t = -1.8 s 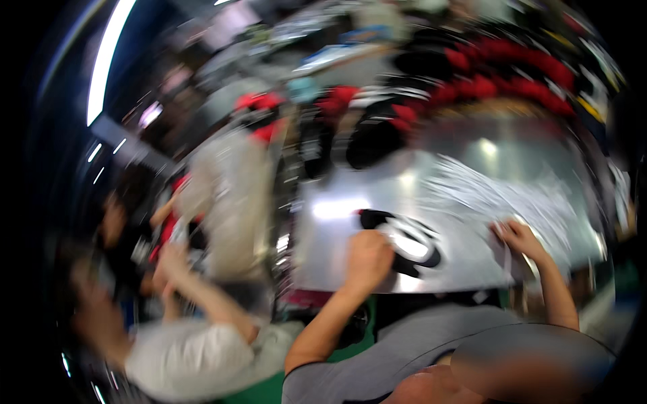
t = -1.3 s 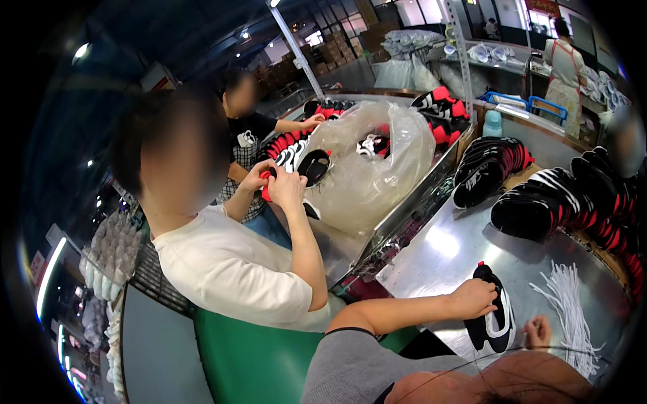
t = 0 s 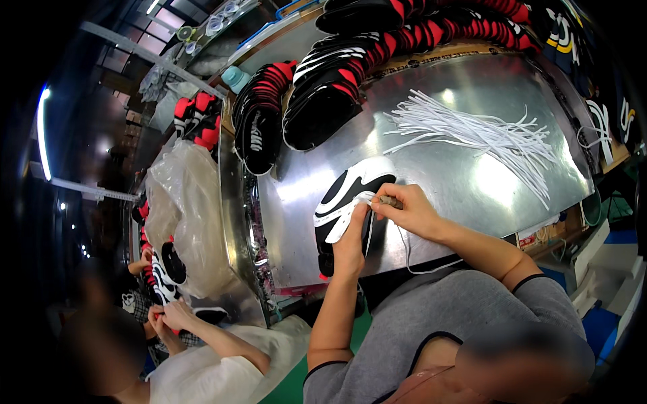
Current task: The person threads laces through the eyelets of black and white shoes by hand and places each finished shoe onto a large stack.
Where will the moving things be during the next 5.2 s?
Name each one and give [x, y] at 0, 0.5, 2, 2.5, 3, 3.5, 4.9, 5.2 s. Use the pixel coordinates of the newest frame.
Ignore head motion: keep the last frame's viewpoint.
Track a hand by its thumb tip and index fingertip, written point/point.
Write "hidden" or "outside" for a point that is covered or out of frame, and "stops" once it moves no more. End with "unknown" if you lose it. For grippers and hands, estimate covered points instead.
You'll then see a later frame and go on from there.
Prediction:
black and white shoe upper: [351, 205] [334, 207] [338, 202] [332, 199] [303, 200] [315, 198] [350, 219] [352, 215]
white shoelace: [406, 247] [388, 236] [381, 229] [365, 240] [354, 229] [347, 186] [370, 205] [377, 207]
small lacing awl: [388, 201] hidden hidden hidden hidden hidden [374, 179] hidden
left hand: [359, 206]/[361, 195] [352, 203]/[352, 195] [344, 201]/[350, 200] [349, 211]/[347, 203] [327, 219]/[325, 207] [343, 211]/[339, 199] [370, 215]/[362, 213] [371, 208]/[365, 214]
right hand: [375, 206]/[378, 208] [369, 203]/[372, 199] [370, 171]/[365, 152] [361, 169]/[360, 158] [350, 196]/[350, 197] [363, 197]/[363, 203] [362, 188]/[360, 185] [387, 207]/[389, 203]

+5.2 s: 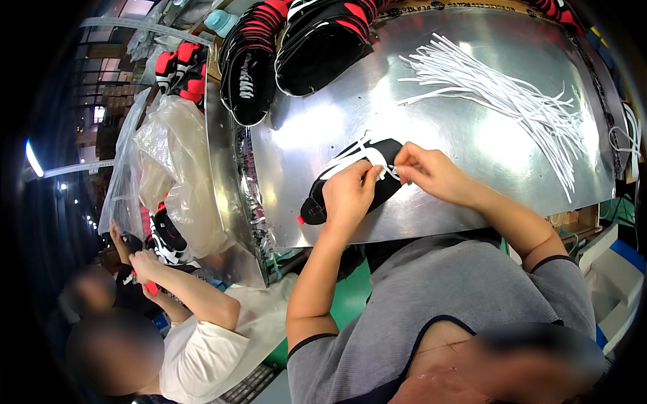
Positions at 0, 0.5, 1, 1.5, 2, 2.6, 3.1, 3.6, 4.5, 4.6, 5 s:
black and white shoe upper: [356, 174] [355, 171] [354, 177] [354, 176] [366, 168] [379, 167] [382, 154] [410, 156] [384, 157] [382, 162] [374, 156]
white shoelace: [386, 168] [377, 159] [370, 166] [398, 184] [408, 204] [403, 175] [401, 168] [320, 165] [414, 158] [413, 162] [410, 170]
small lacing awl: hidden hidden hidden hidden [427, 140] hidden hidden [475, 139] [432, 134] [429, 134] [420, 150]
left hand: [379, 167]/[371, 173] [379, 175]/[374, 170] [375, 185]/[373, 175] [375, 198]/[374, 194] [387, 175]/[389, 181] [390, 159]/[390, 155] [375, 155]/[375, 155] [236, 182]/[233, 183] [383, 152]/[376, 150] [385, 148]/[383, 153] [389, 155]/[394, 163]
right hand: [397, 169]/[399, 164] [397, 178]/[400, 172] [393, 178]/[392, 165] [438, 141]/[440, 132] [408, 157]/[408, 129] [417, 139]/[409, 136] [421, 148]/[417, 130] [458, 149]/[455, 131] [414, 140]/[412, 138] [412, 140]/[410, 135] [405, 162]/[406, 138]

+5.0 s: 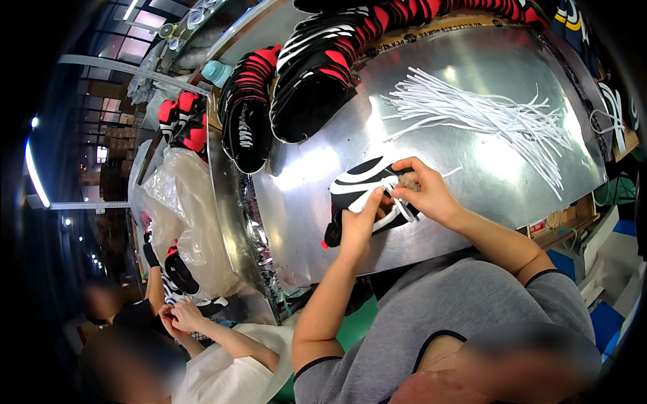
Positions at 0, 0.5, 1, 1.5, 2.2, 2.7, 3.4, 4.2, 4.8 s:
black and white shoe upper: [366, 194] [364, 198] [366, 200] [367, 200] [367, 207] [363, 206] [359, 204] [362, 207] [363, 216]
white shoelace: [400, 202] [395, 206] [400, 205] [392, 195] [365, 204] [380, 199] [380, 196] [384, 205] [384, 217]
small lacing awl: [407, 183] hidden hidden hidden hidden hidden hidden [413, 208] hidden
left hand: [379, 191]/[386, 197] [382, 198]/[382, 198] [386, 200]/[390, 202] [374, 198]/[380, 200] [346, 237]/[339, 231] [376, 217]/[364, 213] [378, 217]/[369, 209] [375, 225]/[369, 221] [381, 234]/[379, 232]
right hand: [395, 196]/[394, 173] [403, 199]/[405, 187] [400, 195]/[402, 189] [384, 172]/[380, 167] [375, 170]/[377, 163] [413, 166]/[407, 162] [392, 211]/[395, 207] [404, 210]/[404, 201] [387, 214]/[380, 206]

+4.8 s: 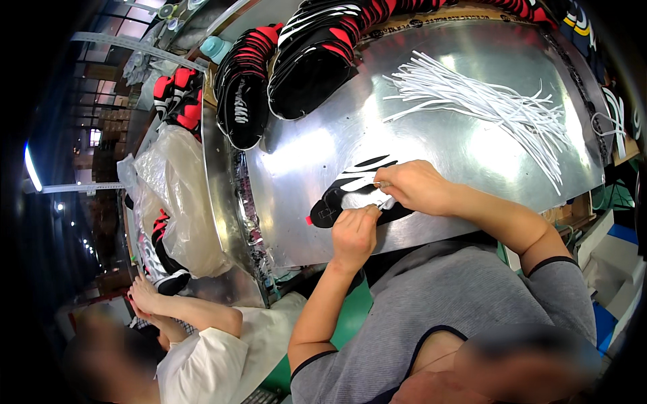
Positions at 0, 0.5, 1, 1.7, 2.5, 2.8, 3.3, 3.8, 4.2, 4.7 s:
black and white shoe upper: [360, 194] [370, 193] [369, 202] [364, 196] [377, 188] [378, 181] [378, 185] [379, 181] [372, 180] [369, 175]
white shoelace: [382, 196] [391, 185] [391, 203] [384, 200] [390, 193] [385, 170] [384, 171] [386, 159] [380, 161] [381, 164]
left hand: [378, 214]/[376, 211] [383, 216]/[379, 212] [380, 192]/[359, 180] [375, 195]/[359, 175] [374, 192]/[367, 176] [376, 177]/[369, 163] [373, 168]/[365, 158] [374, 168]/[363, 153] [368, 163]/[355, 150] [384, 183]/[373, 175]
right hand: [385, 193]/[379, 185] [382, 166]/[376, 157] [378, 186]/[377, 182] [388, 191]/[389, 183] [402, 187]/[396, 180] [403, 175]/[391, 171] [404, 174]/[398, 174] [389, 157]/[397, 160] [387, 148]/[392, 150] [406, 169]/[408, 158]

